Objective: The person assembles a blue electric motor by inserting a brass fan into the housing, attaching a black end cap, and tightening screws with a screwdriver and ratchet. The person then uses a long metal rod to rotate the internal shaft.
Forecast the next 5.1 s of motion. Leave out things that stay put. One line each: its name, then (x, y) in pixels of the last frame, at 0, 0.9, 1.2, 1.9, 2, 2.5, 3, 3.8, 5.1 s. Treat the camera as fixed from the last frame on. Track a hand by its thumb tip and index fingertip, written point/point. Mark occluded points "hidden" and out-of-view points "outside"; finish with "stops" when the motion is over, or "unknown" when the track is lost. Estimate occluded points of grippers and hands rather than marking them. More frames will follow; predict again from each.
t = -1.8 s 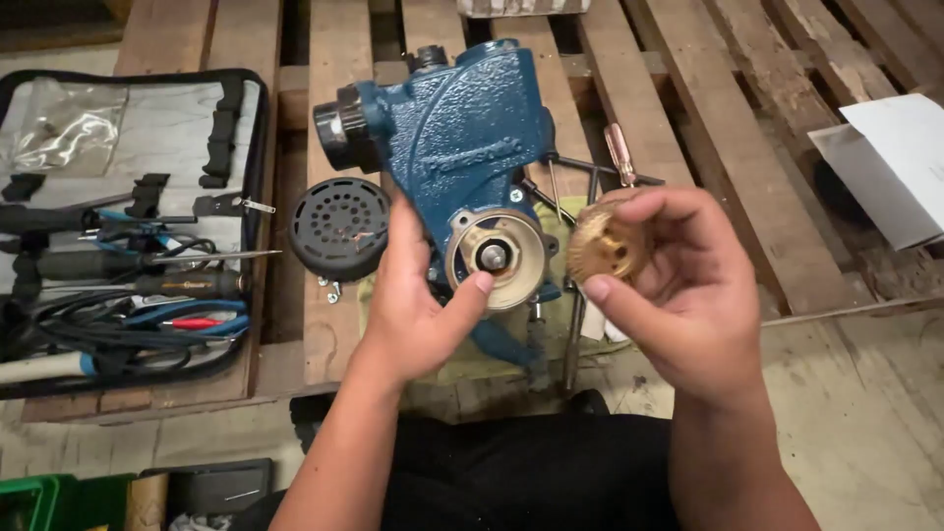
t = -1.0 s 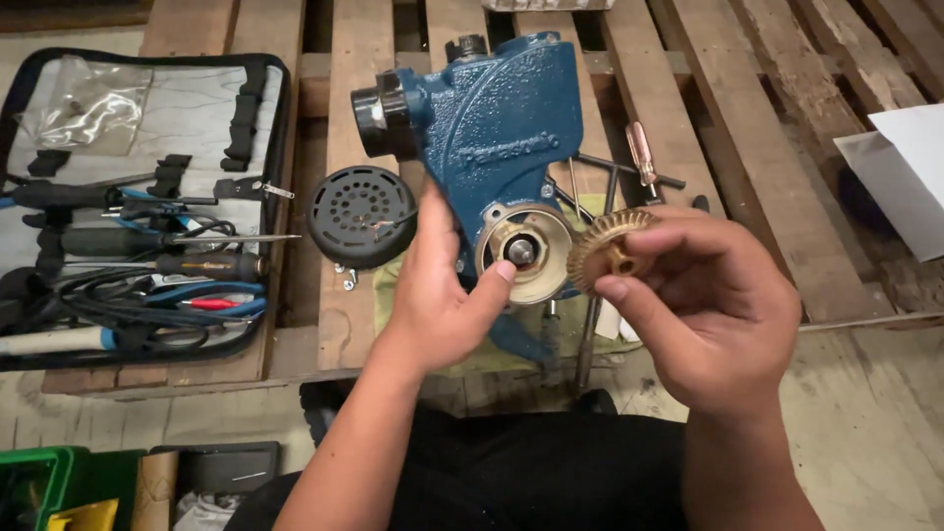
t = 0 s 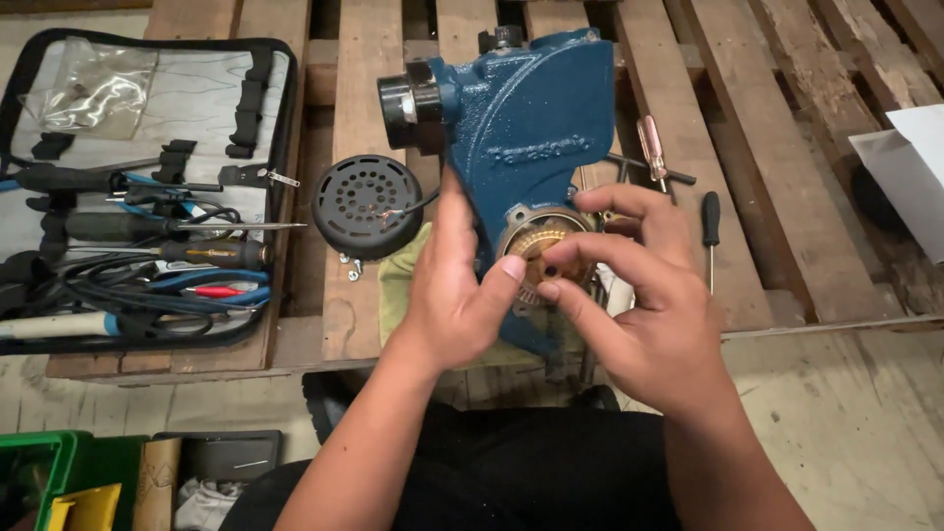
blue electric pump motor: (524, 155) (496, 142) (501, 144) (499, 148) (501, 150) (523, 163) (516, 161) (511, 159) (520, 163)
brass impeller fan: (546, 261) (528, 231) (533, 238) (532, 241) (533, 243) (543, 259) (537, 263) stops
left hand: (516, 252)/(471, 143) (511, 224)/(462, 132) (519, 229)/(475, 143) (514, 229)/(469, 141) (519, 232)/(467, 141) (535, 252)/(489, 144) (525, 244)/(487, 145) (525, 246)/(485, 148) (530, 247)/(491, 143)
right hand: (547, 282)/(553, 258) (531, 249)/(536, 221) (534, 260)/(538, 230) (534, 264)/(545, 237) (539, 264)/(547, 238) (549, 279)/(559, 263) (558, 272)/(550, 253) (556, 260)/(578, 221) (560, 272)/(581, 229)

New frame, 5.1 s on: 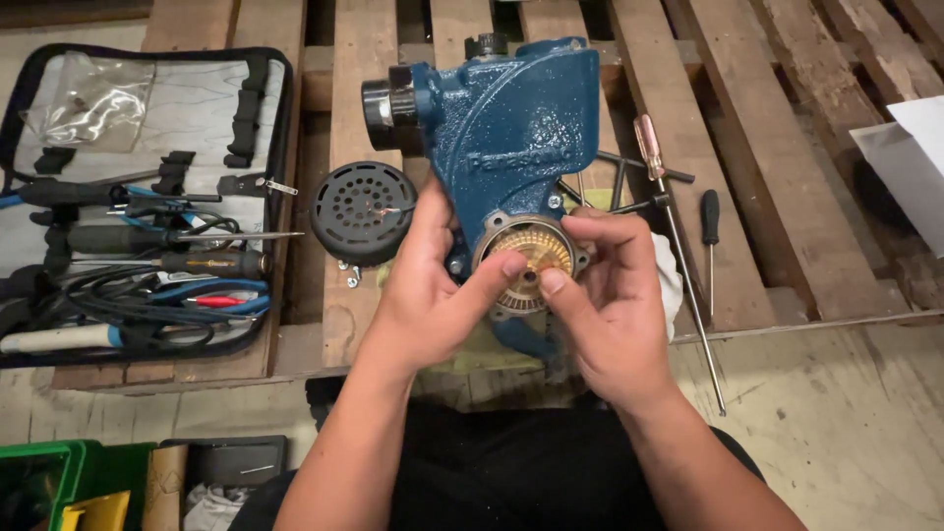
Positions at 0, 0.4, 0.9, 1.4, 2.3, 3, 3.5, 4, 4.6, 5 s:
blue electric pump motor: (509, 167) (504, 164) (504, 162) (506, 166) (512, 167) (513, 155) (503, 141) (497, 127) (377, 131) (409, 167)
brass impeller fan: (528, 268) (526, 267) (522, 269) (521, 271) (519, 270) (526, 257) (511, 244) (519, 189) (403, 259) (436, 291)
left hand: (519, 251)/(480, 148) (515, 253)/(477, 151) (507, 252)/(478, 150) (510, 253)/(476, 154) (505, 250)/(477, 153) (512, 229)/(484, 144) (491, 199)/(487, 143) (497, 180)/(482, 122) (341, 254)/(341, 151) (362, 271)/(346, 143)
right hand: (552, 275)/(572, 231) (548, 270)/(566, 226) (543, 276)/(567, 228) (540, 278)/(564, 234) (543, 267)/(571, 236) (545, 256)/(554, 208) (556, 249)/(550, 192) (566, 177)/(552, 144) (604, 247)/(569, 226) (527, 249)/(510, 218)

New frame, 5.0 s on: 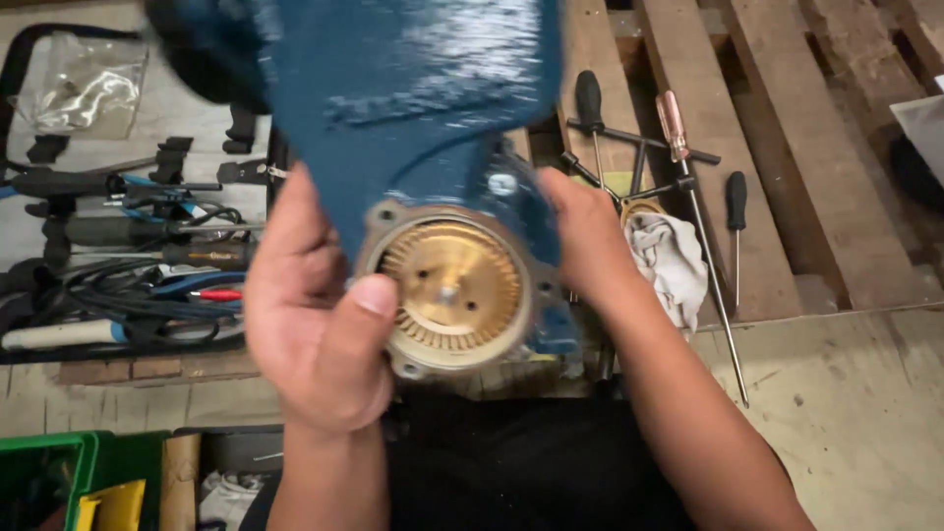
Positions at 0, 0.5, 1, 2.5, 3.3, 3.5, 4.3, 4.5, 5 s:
blue electric pump motor: (420, 155) (523, 148) (485, 138) (574, 210) (549, 262) (545, 260) (559, 213) (546, 179) (562, 179)
brass impeller fan: (450, 288) (541, 253) (503, 226) hidden hidden hidden hidden hidden hidden
left hand: (377, 282)/(353, 133) (500, 242)/(449, 151) (472, 217)/(434, 130) (550, 321)/(513, 271) (463, 295)/(479, 252) (436, 278)/(451, 242) (414, 238)/(401, 174) (424, 234)/(388, 187) (489, 233)/(417, 175)
right hand: (543, 238)/(525, 206) (789, 129)/(765, 118) (782, 185)/(760, 179) (722, 234)/(633, 180) (688, 260)/(631, 221) (653, 257)/(617, 228) (648, 98)/(585, 115) (600, 47)/(547, 79) (643, 70)/(623, 58)

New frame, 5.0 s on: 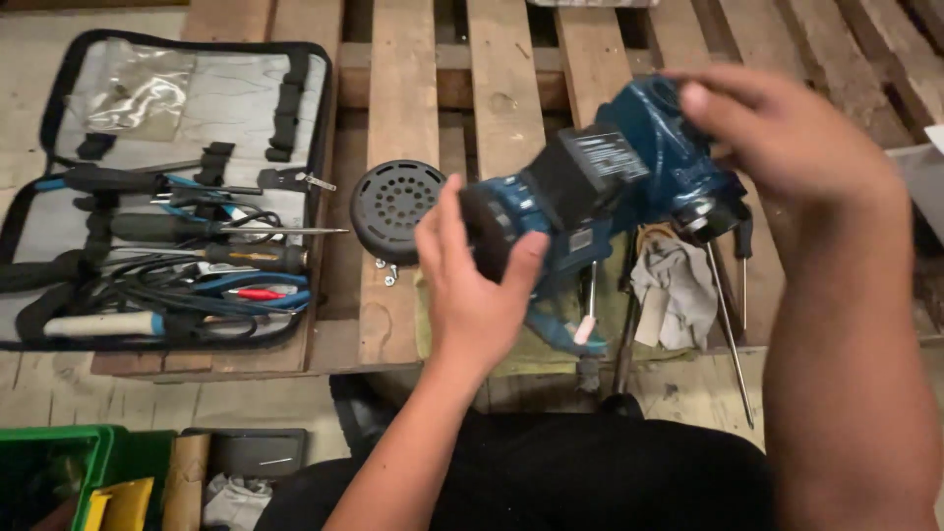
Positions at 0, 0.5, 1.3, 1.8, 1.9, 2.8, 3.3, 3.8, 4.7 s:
blue electric pump motor: (597, 192) (591, 189) (602, 189) (608, 185) (604, 184) (613, 184) (628, 186) (625, 182) (619, 178)
black perforated end cap: (397, 211) (397, 211) (415, 194) (413, 187) (412, 185) (531, 225) (541, 219) (537, 217) (532, 209)
left hand: (533, 237)/(458, 182) (422, 203)/(395, 152) (459, 224)/(381, 157) (458, 218)/(375, 151) (455, 210)/(369, 138) (567, 297)/(491, 150) (579, 281)/(503, 142) (576, 264)/(506, 141) (559, 275)/(521, 134)
right hand: (680, 97)/(655, 86) (693, 121)/(699, 95) (761, 146)/(743, 124) (773, 159)/(736, 131) (768, 161)/(734, 128) (753, 156)/(735, 124) (748, 161)/(736, 122) (725, 167)/(732, 122) (727, 167)/(733, 123)

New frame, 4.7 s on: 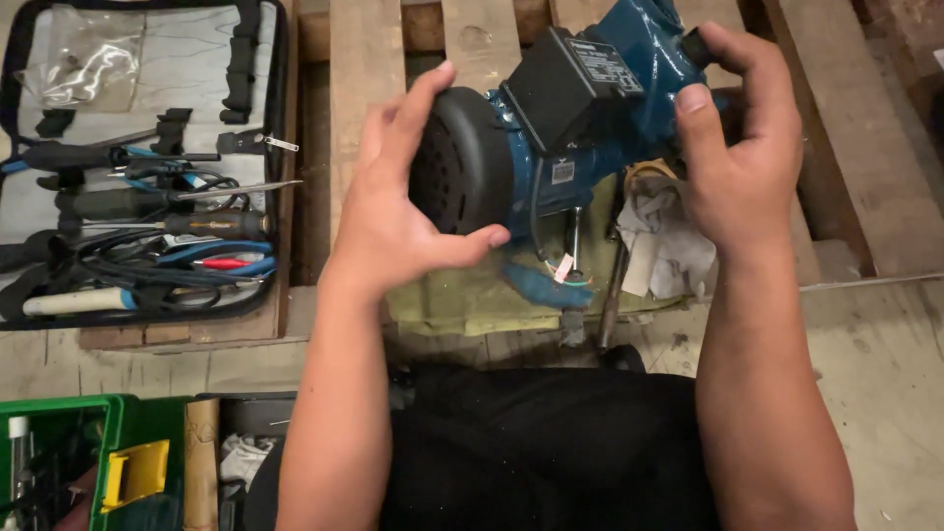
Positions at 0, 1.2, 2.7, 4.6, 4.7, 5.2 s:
black perforated end cap: (460, 162) (464, 171) (494, 181) (474, 165) stops
small black-handled screwdriver: hidden hidden (766, 248) hidden outside outside
left hand: (506, 236)/(445, 74) (504, 211)/(478, 121) (529, 190)/(509, 139) (511, 174)/(478, 112) stops
right hand: (697, 93)/(708, 37) (681, 92)/(698, 34) (883, 64)/(731, 56) unknown

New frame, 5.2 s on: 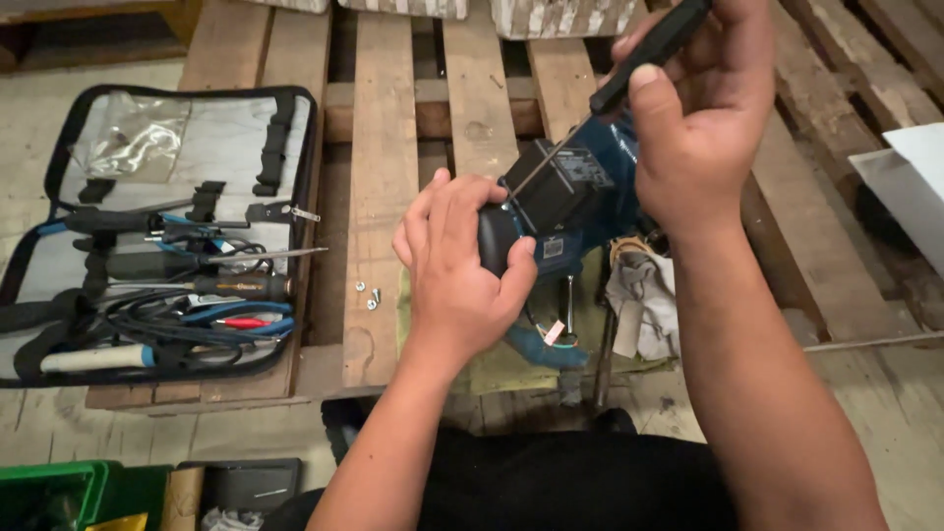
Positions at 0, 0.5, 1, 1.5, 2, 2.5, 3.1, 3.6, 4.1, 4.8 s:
blue electric pump motor: (568, 195) (579, 196) (582, 201) (581, 202) (575, 200) (578, 216) stops
black perforated end cap: (496, 239) (497, 236) (498, 240) (499, 239) (497, 240) (501, 267) (505, 252) stops
small black-handled screwdriver: (596, 109) (596, 105) (598, 111) (590, 114) (582, 112) (664, 375) (528, 397) (521, 393) (513, 393) (508, 389)
left hand: (523, 247)/(502, 197) (522, 248)/(501, 198) (520, 249)/(502, 202) (519, 251)/(503, 205) (520, 252)/(501, 202) (505, 254)/(520, 202) (508, 253)/(516, 193) (510, 255)/(519, 195) (508, 255)/(517, 198) (501, 255)/(510, 201)
right hand: (644, 65)/outside (637, 63)/outside (604, 35)/(649, 63) (586, 42)/(632, 75) (586, 71)/(620, 65) (686, 403)/(708, 382) (527, 420)/(531, 393) (519, 416)/(526, 389) (513, 414)/(515, 393) (511, 411)/(511, 392)

